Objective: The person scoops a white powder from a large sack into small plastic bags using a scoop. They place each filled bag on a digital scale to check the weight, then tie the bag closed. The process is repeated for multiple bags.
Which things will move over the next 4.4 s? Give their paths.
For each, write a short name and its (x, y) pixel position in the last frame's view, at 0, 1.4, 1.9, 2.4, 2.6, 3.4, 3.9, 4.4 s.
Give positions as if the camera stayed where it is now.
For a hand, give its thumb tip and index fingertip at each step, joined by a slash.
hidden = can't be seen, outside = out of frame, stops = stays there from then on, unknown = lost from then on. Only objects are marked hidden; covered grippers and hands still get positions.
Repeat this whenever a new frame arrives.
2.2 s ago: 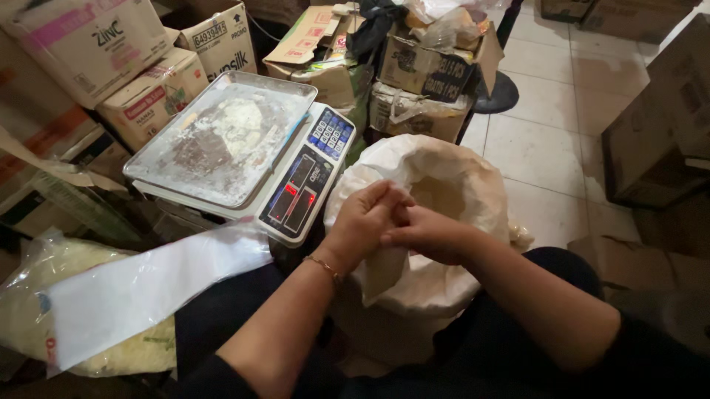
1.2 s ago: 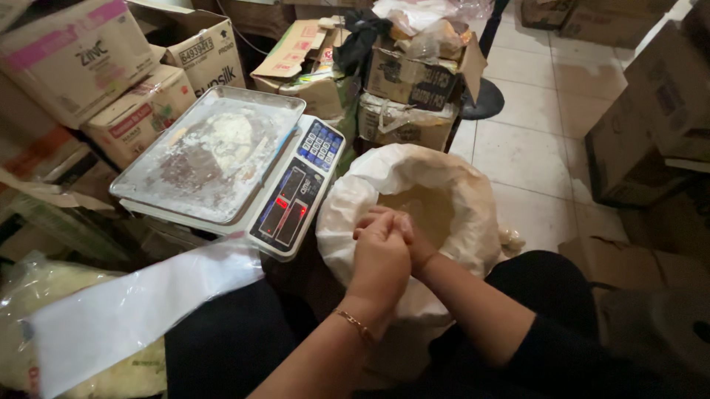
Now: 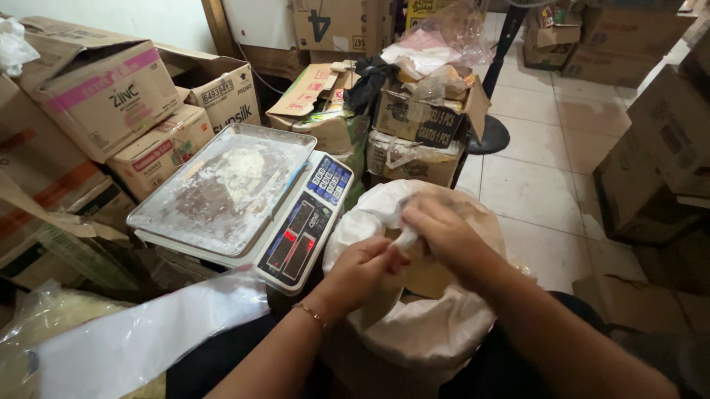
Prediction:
small plastic bag of powder: (383, 290) (389, 270) (389, 298) (390, 305) stops
left hand: (396, 251)/(402, 264) (379, 216)/(384, 224) (380, 257)/(381, 257) (388, 268)/(386, 266) (391, 268)/(387, 266) (390, 269)/(386, 260) (393, 270)/(398, 268) (393, 276)/(394, 276)
right hand: (407, 233)/(399, 234) (398, 225)/(397, 222) (390, 253)/(396, 256) (392, 274)/(393, 263) (399, 270)/(397, 263) (404, 278)/(403, 269) (397, 271)/(404, 264) (400, 261)/(409, 277)

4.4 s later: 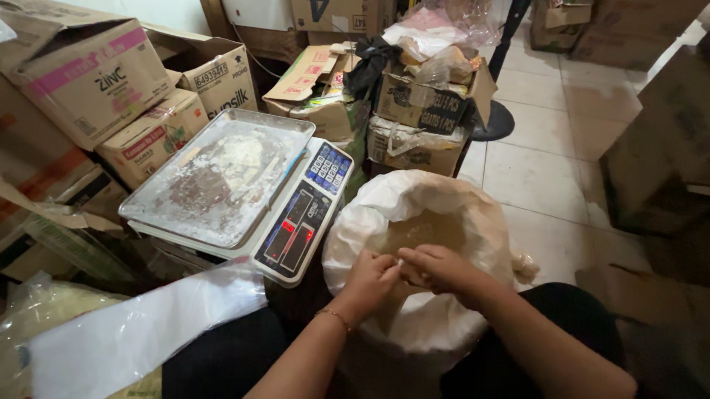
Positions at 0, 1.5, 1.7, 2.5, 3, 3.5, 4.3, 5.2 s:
small plastic bag of powder: (393, 301) (438, 250) (486, 208) (524, 234) hidden hidden hidden hidden
small plastic bag of powder: hidden hidden hidden hidden hidden hidden (271, 269) (368, 279)
left hand: (397, 269)/(397, 269) (409, 217)/(425, 222) (415, 265)/(407, 255) (397, 294)/(398, 285) (390, 286)/(396, 280) (365, 304)/(371, 295) (305, 269)/(323, 260) (331, 279)/(334, 281)
right hand: (405, 254)/(414, 270) (457, 240)/(429, 242) (506, 207)/(487, 207) (529, 238)/(525, 234) (502, 174)/(500, 161) (275, 280)/(275, 287) (310, 246)/(314, 244) (405, 248)/(414, 233)

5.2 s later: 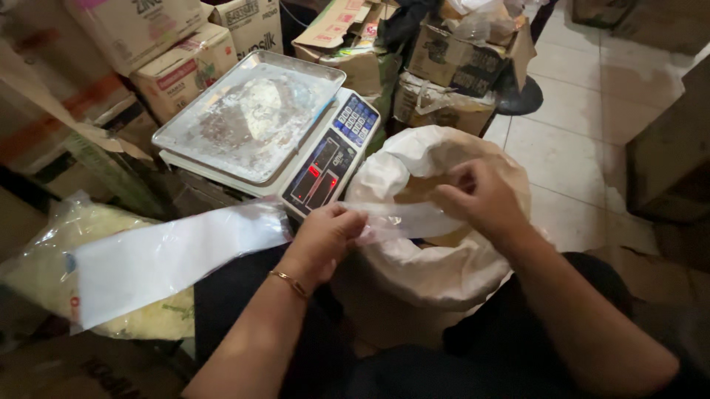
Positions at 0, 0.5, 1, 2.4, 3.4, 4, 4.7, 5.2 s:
small plastic bag of powder: (399, 219) (392, 222) (397, 218) (394, 216) (389, 214) (385, 214) (399, 198) (429, 201)
clear plastic scoop: hidden hidden hidden hidden hidden hidden (426, 193) (485, 168)
left hand: (363, 215)/(366, 218) (391, 200)/(402, 217) (384, 194)/(391, 217) (377, 210)/(392, 205) (369, 207)/(383, 201) (365, 209)/(378, 203) (374, 190)/(381, 181) (416, 184)/(415, 178)
right hand: (441, 192)/(450, 180) (400, 214)/(403, 210) (410, 216)/(409, 206) (440, 188)/(442, 188) (440, 200)/(447, 197) (413, 210)/(418, 203) (437, 208)/(430, 187) (519, 193)/(503, 165)

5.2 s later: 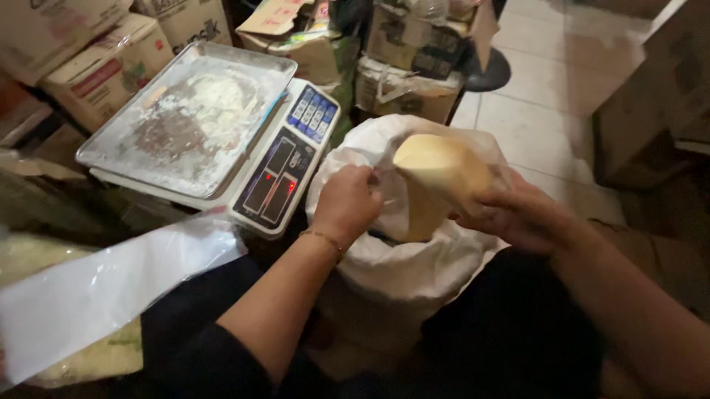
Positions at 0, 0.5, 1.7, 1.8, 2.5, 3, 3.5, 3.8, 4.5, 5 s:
small plastic bag of powder: (390, 205) (402, 210) (397, 201) (395, 202) (418, 213) (431, 254) (432, 255) (423, 241) (366, 189) (170, 101)
clear plastic scoop: (444, 168) (455, 178) hidden hidden hidden hidden hidden hidden hidden hidden
left hand: (374, 189)/(373, 182) (404, 187)/(401, 183) (385, 193)/(384, 178) (384, 193)/(384, 179) (355, 152)/(430, 184) (424, 212)/(435, 219) (429, 215)/(439, 221) (429, 236)/(440, 221) (363, 221)/(361, 229) (339, 251)/(338, 254)
right hand: (480, 195)/(463, 162) (479, 190)/(484, 149) (447, 190)/(455, 132) (426, 198)/(423, 156) (441, 138)/(445, 153) (419, 177)/(422, 185) (425, 176)/(429, 186) (446, 160)/(450, 174) (355, 136)/(375, 151) (144, 24)/(166, 53)

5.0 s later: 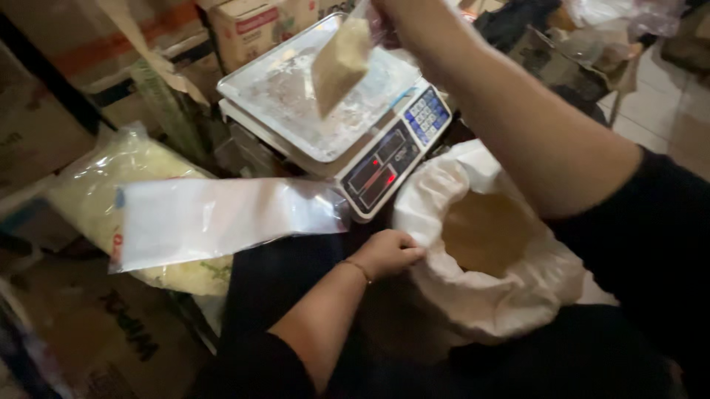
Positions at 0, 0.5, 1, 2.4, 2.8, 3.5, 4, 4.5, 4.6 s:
small plastic bag of powder: (342, 64) (323, 102) (335, 110) (335, 110) (335, 110) (335, 110) (333, 105) (444, 122) (466, 170)
left hand: (422, 255)/(416, 257) (420, 249)/(415, 246) (421, 248)/(416, 248) (423, 241)/(415, 236) (421, 241)/(415, 236) (419, 244)/(408, 236) (420, 241)/(408, 233) (414, 239)/(407, 232) (423, 232)/(409, 216)
right hand: outside/(375, 21) (370, 65)/(366, 80) (409, 94)/(402, 105) (443, 256)/(458, 259) (449, 258)/(461, 262) (412, 114)/(409, 135) (384, 87)/(388, 94) (489, 45)/(493, 56) (505, 106)/(505, 112)

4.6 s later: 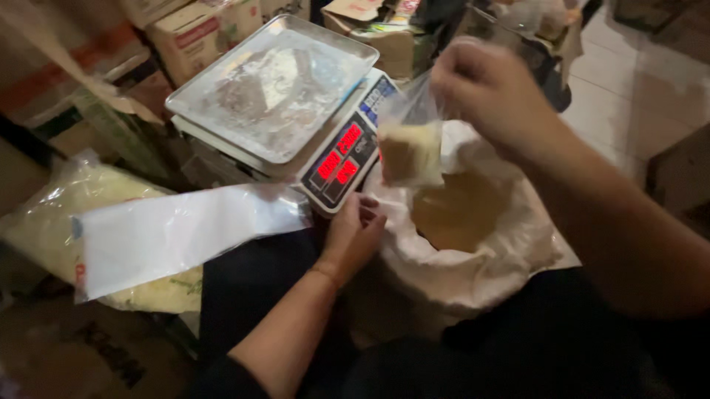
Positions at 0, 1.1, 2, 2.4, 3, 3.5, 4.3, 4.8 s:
small plastic bag of powder: (410, 150) (451, 245) (448, 240) (432, 264) (430, 269) (436, 276) (444, 249) (448, 236)
left hand: (388, 216)/(374, 203) (466, 229)/(453, 217) (466, 239)/(452, 196) (458, 244)/(458, 217) (448, 224)/(450, 233) (494, 212)/(498, 221) (477, 220)/(468, 220) (489, 172)/(503, 158)
right hand: (434, 81)/(437, 87) (480, 214)/(481, 217) (453, 235)/(455, 226) (443, 238)/(447, 229) (485, 207)/(476, 199) (448, 247)/(433, 228) (434, 227)/(437, 226) (469, 199)/(466, 187)

